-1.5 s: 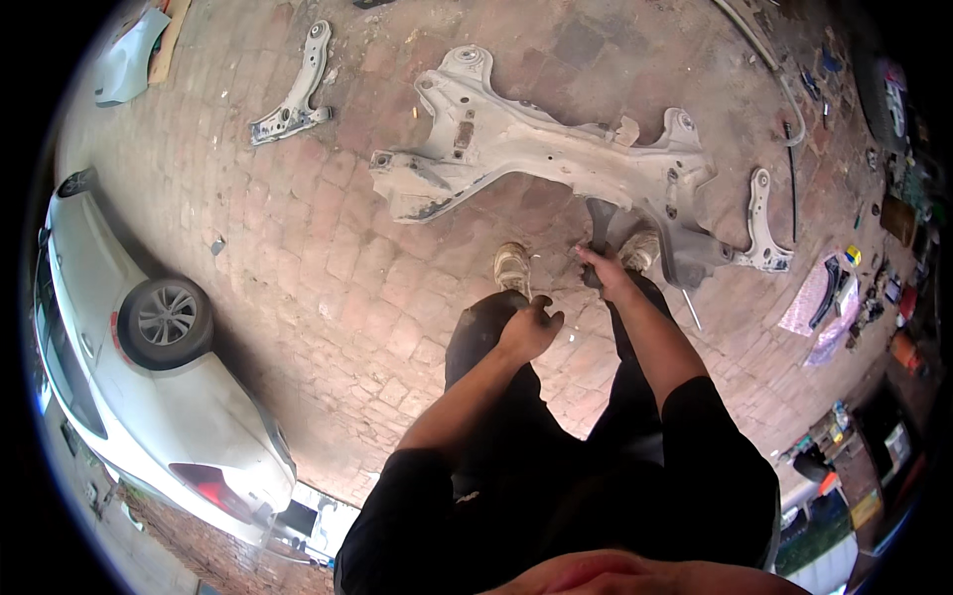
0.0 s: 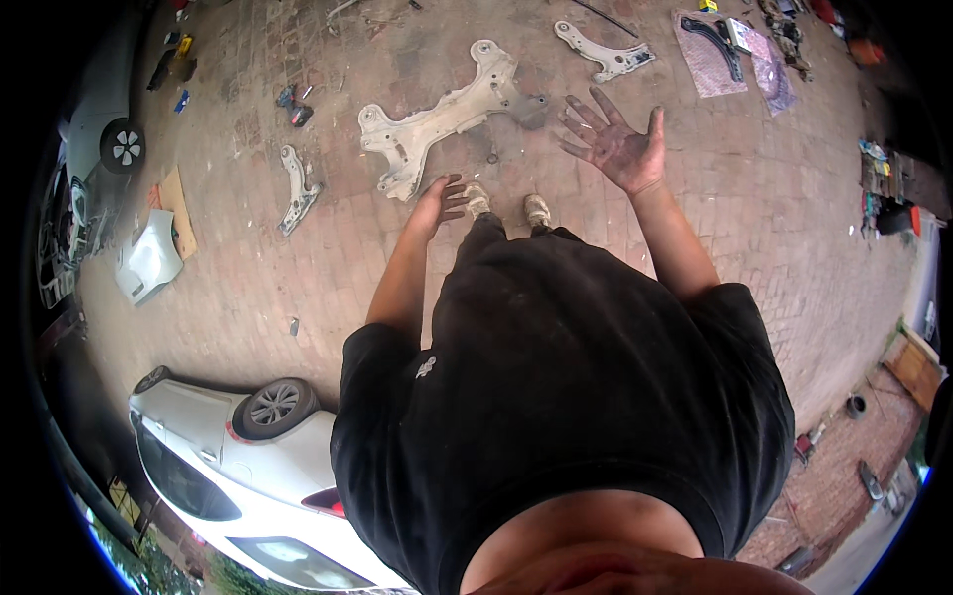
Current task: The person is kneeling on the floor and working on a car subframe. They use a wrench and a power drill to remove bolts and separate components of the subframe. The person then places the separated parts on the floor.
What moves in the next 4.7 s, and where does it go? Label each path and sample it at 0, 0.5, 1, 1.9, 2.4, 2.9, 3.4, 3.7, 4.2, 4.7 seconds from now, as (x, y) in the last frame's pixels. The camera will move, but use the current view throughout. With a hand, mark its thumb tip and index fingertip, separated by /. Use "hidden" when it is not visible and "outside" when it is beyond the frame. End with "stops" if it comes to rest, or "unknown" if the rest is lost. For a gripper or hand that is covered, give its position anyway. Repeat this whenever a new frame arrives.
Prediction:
left hand: (446, 176)/(459, 178) (401, 102)/(477, 85) (407, 213)/(413, 214) (634, 158)/(619, 149) (768, 198)/(759, 188) (763, 134)/(749, 125) (847, 141)/(839, 134) (859, 134)/(853, 127) (840, 91)/(835, 87) (896, 143)/(892, 139)
right hand: (668, 108)/(589, 92) (641, 170)/(604, 169) (617, 283)/(615, 288) (670, 317)/(663, 317) (678, 318)/(676, 318) (807, 269)/(801, 269) (822, 257)/(816, 260) (832, 227)/(827, 229) (890, 178)/(887, 177) (872, 212)/(867, 210)

